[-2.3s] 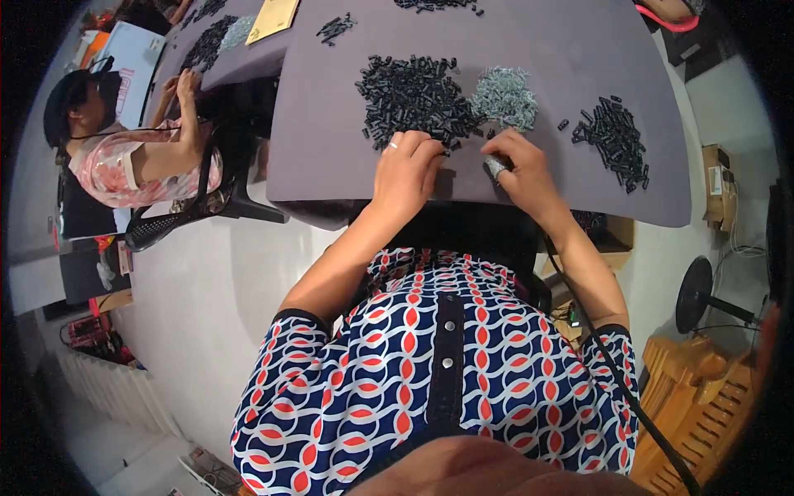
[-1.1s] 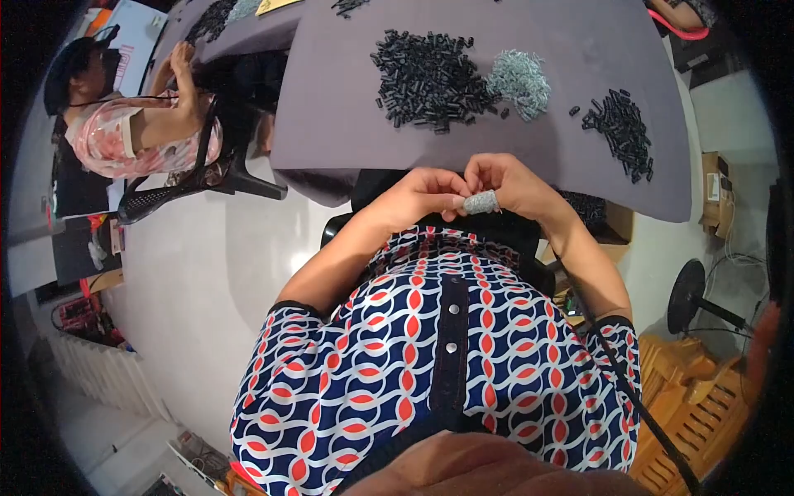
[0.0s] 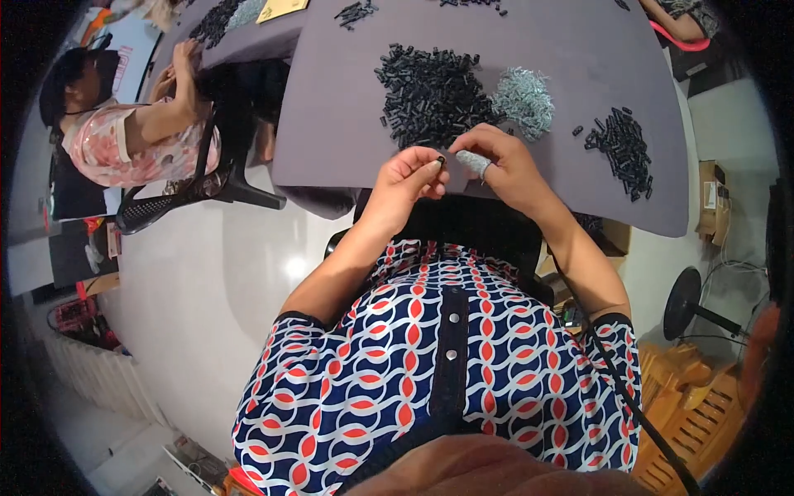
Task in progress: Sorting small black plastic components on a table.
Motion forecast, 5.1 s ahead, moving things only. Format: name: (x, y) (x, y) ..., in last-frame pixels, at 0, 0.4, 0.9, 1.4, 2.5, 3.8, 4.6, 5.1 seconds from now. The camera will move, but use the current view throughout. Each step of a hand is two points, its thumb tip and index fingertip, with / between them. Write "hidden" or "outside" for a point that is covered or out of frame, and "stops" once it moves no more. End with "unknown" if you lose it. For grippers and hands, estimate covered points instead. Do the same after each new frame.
small black plastic tube: (440, 160) (456, 156) (460, 173) (470, 176) hidden hidden hidden hidden
small black plastic cap: (452, 153) (464, 160) (465, 173) hidden hidden hidden hidden hidden
left hand: (433, 162)/(442, 159) (451, 160)/(457, 157) (454, 173)/(459, 172) (461, 173)/(468, 176) (462, 178)/(473, 180) (448, 145)/(461, 135) (442, 159)/(460, 141) (443, 159)/(453, 148)
right hand: (472, 160)/(454, 148) (476, 167)/(468, 157) (476, 175)/(473, 169) (481, 184)/(465, 159) (473, 191)/(480, 177) (492, 133)/(483, 117) (519, 140)/(507, 121) (526, 140)/(515, 122)

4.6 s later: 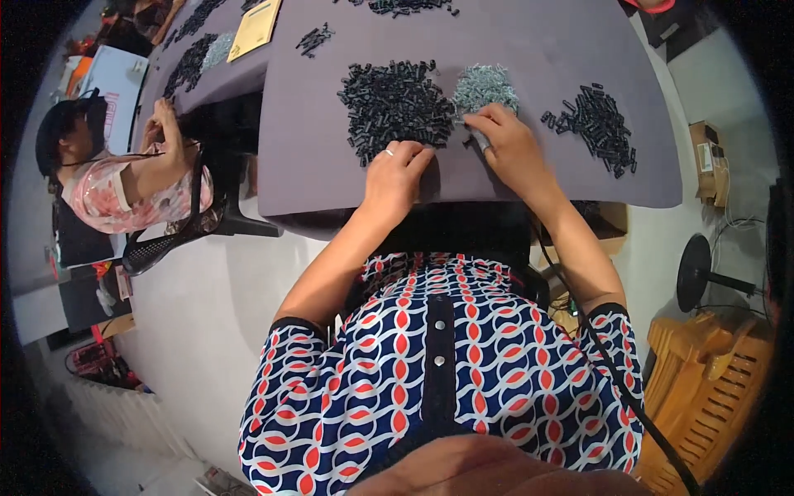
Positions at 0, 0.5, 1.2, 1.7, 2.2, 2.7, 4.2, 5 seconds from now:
left hand: (416, 170)/(429, 150) (416, 170)/(424, 158) (414, 152)/(412, 138) (433, 161)/(439, 150) (470, 143)/(472, 136) (426, 127)/(428, 120) (390, 143)/(386, 130) (400, 154)/(401, 141)
right hand: (489, 139)/(473, 122) (496, 136)/(480, 121) (470, 122)/(462, 116) (509, 157)/(499, 144) stops

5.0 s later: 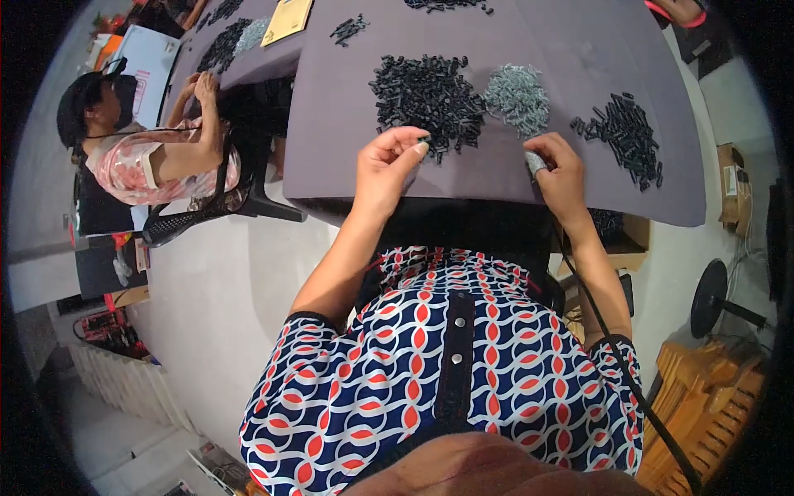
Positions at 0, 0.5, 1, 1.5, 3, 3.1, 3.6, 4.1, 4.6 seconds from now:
small black plastic tube: (424, 139) (461, 161) (462, 164) (473, 176) (424, 176) (414, 172) (418, 168) (449, 170) (462, 177)
small black plastic cap: hidden hidden hidden hidden hidden hidden hidden (476, 159) (467, 176)
left hand: (425, 147)/(426, 134) (453, 162)/(461, 160) (468, 171)/(466, 164) (472, 184)/(472, 171) (415, 177)/(424, 176) (407, 172)/(416, 171) (410, 171)/(417, 169) (442, 174)/(449, 174) (454, 182)/(459, 179)
right hand: (537, 163)/(530, 146) (478, 168)/(471, 155) (490, 171)/(482, 158) (488, 179)/(484, 166) (462, 167)/(447, 155) (453, 168)/(439, 158) (465, 161)/(461, 150) (482, 165)/(477, 155) (473, 183)/(471, 172)

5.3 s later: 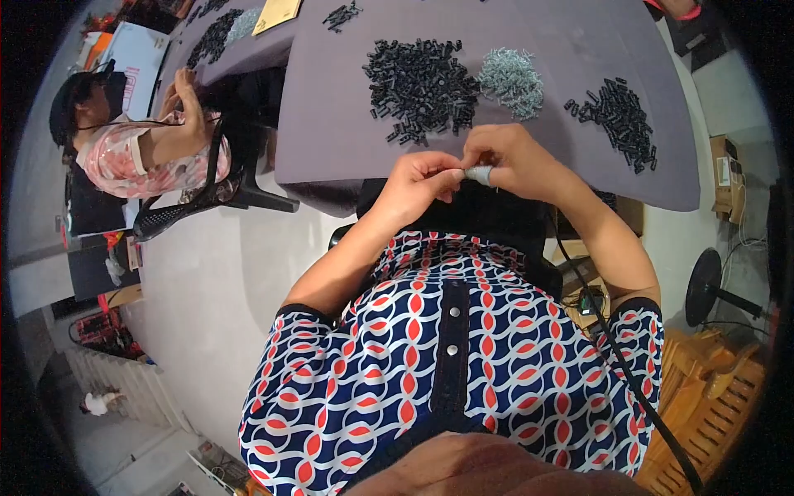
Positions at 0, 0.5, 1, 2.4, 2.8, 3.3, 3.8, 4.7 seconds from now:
small black plastic tube: (463, 170) (460, 147) (465, 162) hidden hidden hidden hidden hidden
left hand: (460, 175)/(464, 172) (452, 154)/(458, 150) (450, 162)/(462, 164) (438, 143)/(441, 129) (437, 139)/(439, 122) (448, 132)/(449, 123) (444, 134)/(446, 126) (445, 114)/(450, 101)
right hand: (475, 171)/(470, 163) (465, 166)/(458, 129) (466, 175)/(470, 156) (512, 125)/(503, 108) (504, 111)/(503, 102) (505, 144)/(495, 127) stops

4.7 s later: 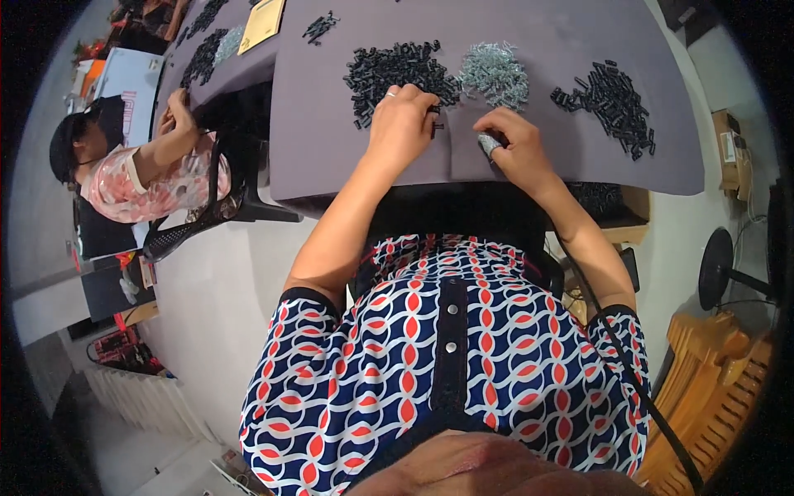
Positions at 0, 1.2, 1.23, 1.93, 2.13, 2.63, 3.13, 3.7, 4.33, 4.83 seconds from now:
left hand: (431, 116)/(435, 103) (441, 101)/(443, 91) (441, 102)/(442, 93) (447, 164)/(448, 154) (451, 169)/(452, 159) (449, 168)/(453, 158) (437, 151)/(443, 147) (440, 162)/(447, 160) (442, 160)/(451, 160) (446, 171)/(458, 170)
right hand: (495, 141)/(482, 126) (492, 141)/(483, 128) (492, 141)/(483, 128) (469, 155)/(457, 145) (473, 165)/(461, 155) (470, 167)/(461, 160) (469, 168)/(461, 158) (469, 171)/(460, 163) (472, 168)/(460, 149) (467, 178)/(462, 168)

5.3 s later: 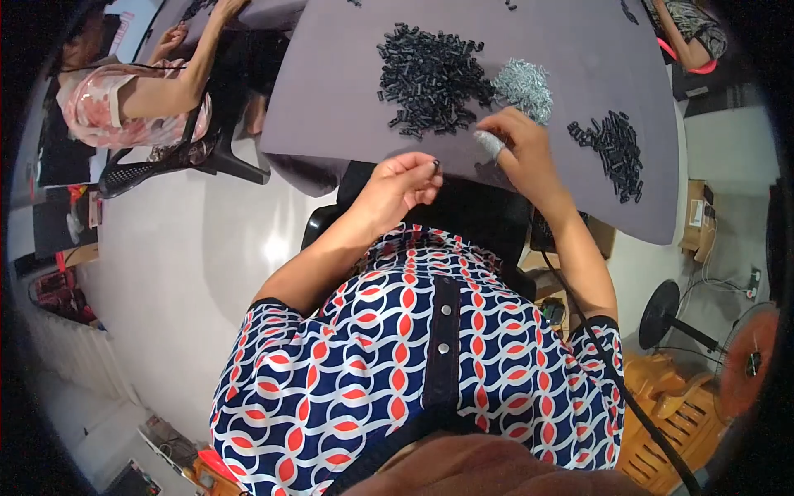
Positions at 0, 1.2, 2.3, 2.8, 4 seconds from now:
small black plastic tube: (435, 165) (433, 161) (448, 157) (453, 161) (473, 157)
left hand: (426, 168)/(438, 168) (423, 162)/(432, 163) (438, 159)/(445, 160) (444, 162)/(450, 162) (463, 157)/(468, 160)
right hand: (483, 146)/(479, 133) (472, 144)/(464, 130) (468, 156)/(464, 149) (467, 164)/(463, 156) (477, 168)/(479, 144)

